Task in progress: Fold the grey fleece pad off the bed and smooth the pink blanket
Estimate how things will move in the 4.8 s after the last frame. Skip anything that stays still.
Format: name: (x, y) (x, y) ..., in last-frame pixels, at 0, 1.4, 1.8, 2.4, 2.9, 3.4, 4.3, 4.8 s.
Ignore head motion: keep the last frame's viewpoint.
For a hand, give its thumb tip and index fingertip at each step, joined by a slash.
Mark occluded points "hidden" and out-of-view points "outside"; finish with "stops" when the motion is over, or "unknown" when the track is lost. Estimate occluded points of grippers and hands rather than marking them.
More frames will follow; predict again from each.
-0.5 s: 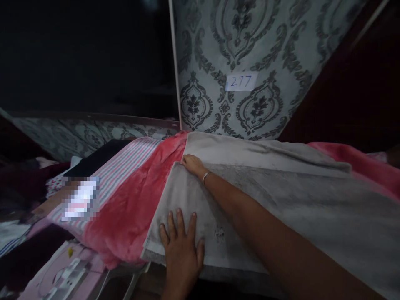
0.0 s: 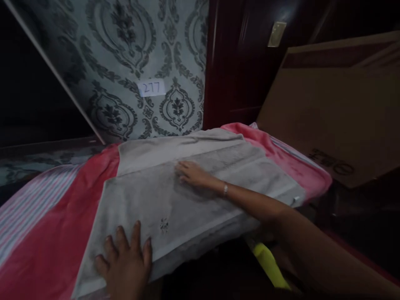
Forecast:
grey fleece towel with small embroidery: (203, 200) (187, 191) (201, 180) (208, 165) (214, 163) (206, 197) stops
left hand: (143, 240)/(135, 223) (200, 150)/(198, 152) (223, 147)/(219, 148) (237, 141)/(230, 142) (237, 140)/(233, 142) (235, 148)/(232, 142) (239, 196)/(239, 182) (221, 187)/(218, 174)
right hand: (180, 176)/(175, 167) (234, 205)/(225, 193) (253, 183)/(254, 168) (251, 184)/(252, 169) (251, 182)/(253, 168) (253, 168)/(251, 160) (278, 176)/(279, 167) (231, 174)/(228, 164)

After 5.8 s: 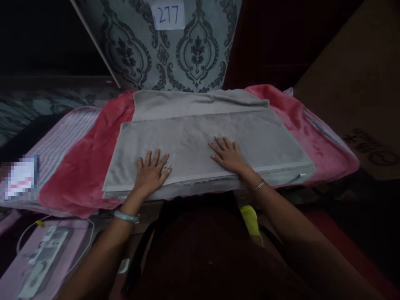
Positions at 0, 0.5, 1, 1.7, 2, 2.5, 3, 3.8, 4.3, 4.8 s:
left hand: (169, 169)/(167, 155) (148, 171)/(146, 156) (129, 188)/(128, 176) (109, 184)/(107, 187) (110, 184)/(106, 187) (108, 187)/(105, 189) (106, 188)/(104, 190) (203, 178)/(205, 172) (207, 173)/(208, 170) (199, 164)/(204, 163)
right hand: (211, 156)/(208, 144) (197, 158)/(192, 145) (182, 190)/(174, 174) (176, 187)/(171, 182) (178, 183)/(172, 181) (179, 182)/(172, 182) (178, 183)/(171, 185) (241, 169)/(234, 160) (245, 166)/(238, 157) (264, 159)/(257, 154)

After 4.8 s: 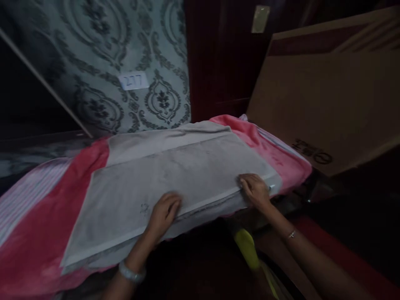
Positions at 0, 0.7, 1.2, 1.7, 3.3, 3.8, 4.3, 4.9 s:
left hand: (177, 201)/(183, 198) (154, 172)/(154, 163) (150, 174)/(150, 164) (96, 188)/(95, 183) (144, 172)/(141, 163) unknown
right hand: (237, 181)/(231, 176) (186, 167)/(183, 160) (181, 170)/(176, 161) (236, 144)/(237, 140) (181, 163)/(179, 156) (227, 143)/(228, 138) (211, 164)/(209, 154) (255, 170)/(255, 161)

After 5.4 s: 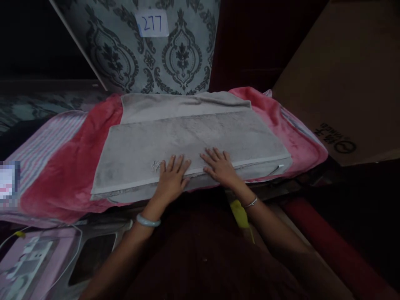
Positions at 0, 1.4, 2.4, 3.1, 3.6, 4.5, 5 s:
left hand: (185, 176)/(186, 161) (155, 191)/(155, 178) (157, 195)/(161, 181) (135, 156)/(132, 146) (148, 131)/(145, 126) (150, 129)/(144, 124) (148, 132)/(145, 127)
right hand: (206, 166)/(202, 153) (175, 172)/(168, 165) (160, 170)/(152, 160) (187, 145)/(184, 136) (212, 123)/(212, 116) (222, 116)/(221, 110) (242, 115)/(244, 112)

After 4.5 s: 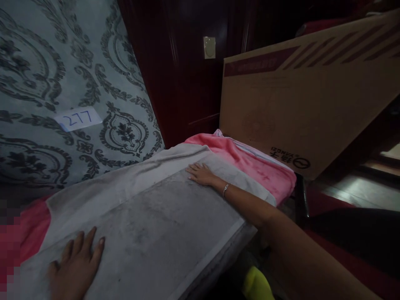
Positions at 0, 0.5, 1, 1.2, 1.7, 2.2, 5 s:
left hand: (97, 241)/(92, 230) (96, 246)/(93, 235) (75, 249)/(70, 240) (73, 249)/(67, 241) (73, 246)/(66, 240) (110, 219)/(90, 217) unknown
right hand: (190, 175)/(188, 167) (210, 164)/(210, 159) (181, 177)/(182, 169) (112, 243)/(108, 226) (208, 167)/(208, 161) (211, 166)/(211, 161) unknown

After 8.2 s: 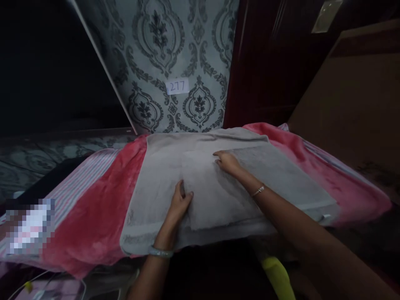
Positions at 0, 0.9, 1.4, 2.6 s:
grey fleece towel with small embroidery: (228, 183) (226, 184) (194, 185) (212, 181)
right hand: (218, 161)/(213, 156) (217, 149)/(215, 143) (180, 161)/(176, 151) (219, 176)/(213, 174)

